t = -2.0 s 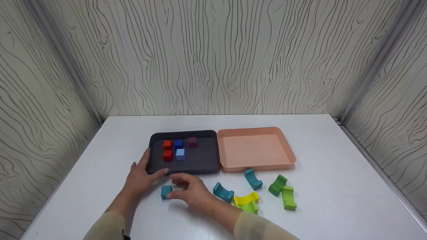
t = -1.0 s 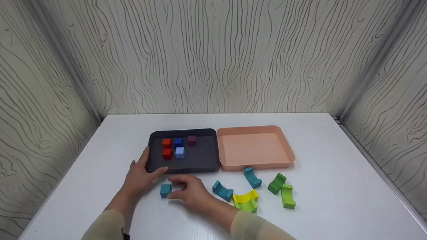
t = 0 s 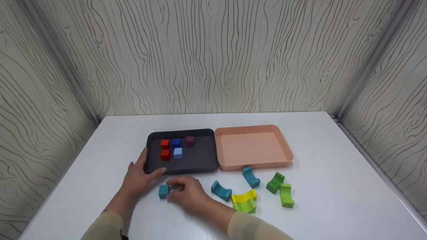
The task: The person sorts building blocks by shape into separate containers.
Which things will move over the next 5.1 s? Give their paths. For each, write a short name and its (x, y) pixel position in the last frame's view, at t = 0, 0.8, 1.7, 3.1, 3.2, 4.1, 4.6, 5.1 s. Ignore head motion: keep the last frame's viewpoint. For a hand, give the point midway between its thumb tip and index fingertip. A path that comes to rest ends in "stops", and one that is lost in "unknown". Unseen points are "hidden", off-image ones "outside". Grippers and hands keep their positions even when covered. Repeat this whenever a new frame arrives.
teal cube block: (163, 191) (164, 191) (165, 190) (166, 187) (167, 187) (179, 169) (185, 155) (193, 144)
right hand: (172, 195) (172, 195) (173, 193) (175, 190) (176, 189) (188, 172) (194, 159) (202, 148)

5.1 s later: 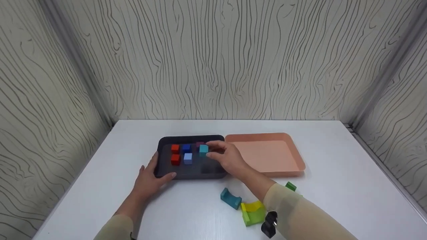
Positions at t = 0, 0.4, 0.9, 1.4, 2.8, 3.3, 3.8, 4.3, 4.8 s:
right hand: (212, 155) (213, 152) (210, 153) (209, 155) (210, 157) (214, 150) (229, 143) (254, 139) (282, 139)

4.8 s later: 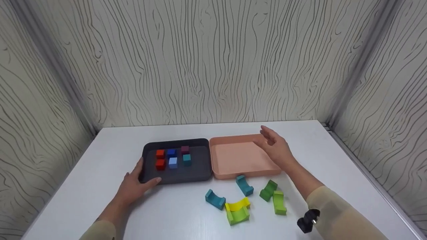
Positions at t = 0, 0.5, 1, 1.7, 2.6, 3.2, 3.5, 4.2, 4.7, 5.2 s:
right hand: (263, 139) (279, 148) (278, 156) (278, 159) unknown

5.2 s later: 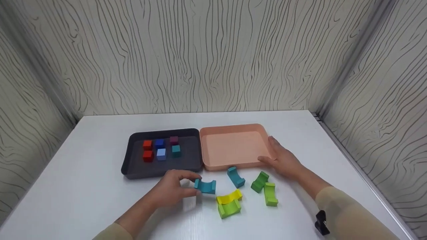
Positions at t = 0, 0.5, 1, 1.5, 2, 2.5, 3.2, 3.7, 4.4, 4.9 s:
teal arch block: (206, 187) (208, 176) (215, 169) (220, 152) (227, 142) (234, 137) (242, 133) (247, 136) stops
left hand: (207, 191) (210, 181) (217, 173) (223, 158) (229, 148) (237, 142) (244, 138) (249, 141) stops

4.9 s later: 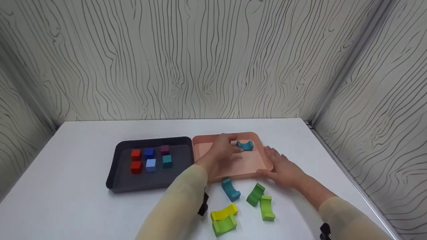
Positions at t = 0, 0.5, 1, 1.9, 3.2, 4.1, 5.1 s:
lime green arch block: (224, 225) (224, 225) (224, 225) (224, 225) (225, 225) (225, 226) (220, 188)
left hand: (246, 148) (237, 161) (223, 204) (222, 231) (227, 234) (227, 234) (221, 195)

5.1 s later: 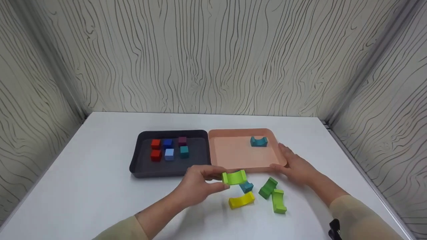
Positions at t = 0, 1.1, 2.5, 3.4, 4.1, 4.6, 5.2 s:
lime green arch block: (235, 178) (243, 135) (243, 130) (242, 136) stops
left hand: (235, 184) (243, 141) (243, 134) (243, 140) (246, 142) (245, 142) (242, 139)

